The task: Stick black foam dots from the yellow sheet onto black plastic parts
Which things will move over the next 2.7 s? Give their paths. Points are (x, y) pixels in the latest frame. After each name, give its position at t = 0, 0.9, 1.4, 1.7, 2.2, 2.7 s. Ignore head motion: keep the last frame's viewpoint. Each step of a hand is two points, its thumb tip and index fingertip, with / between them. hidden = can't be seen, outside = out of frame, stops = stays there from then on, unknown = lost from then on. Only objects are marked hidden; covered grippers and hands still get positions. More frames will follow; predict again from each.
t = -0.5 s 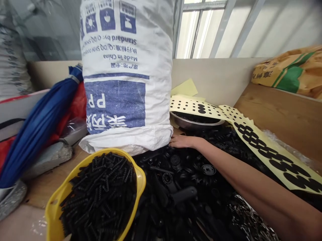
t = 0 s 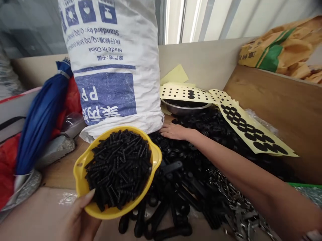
yellow bowl of small black parts: (119, 171) (178, 119) (179, 122) (176, 121) (178, 118) (186, 121)
left hand: (103, 184)/(101, 167) (160, 128)/(160, 124) (168, 129)/(165, 123) (164, 127)/(163, 122) (165, 121)/(164, 117) (199, 221)/(204, 202)

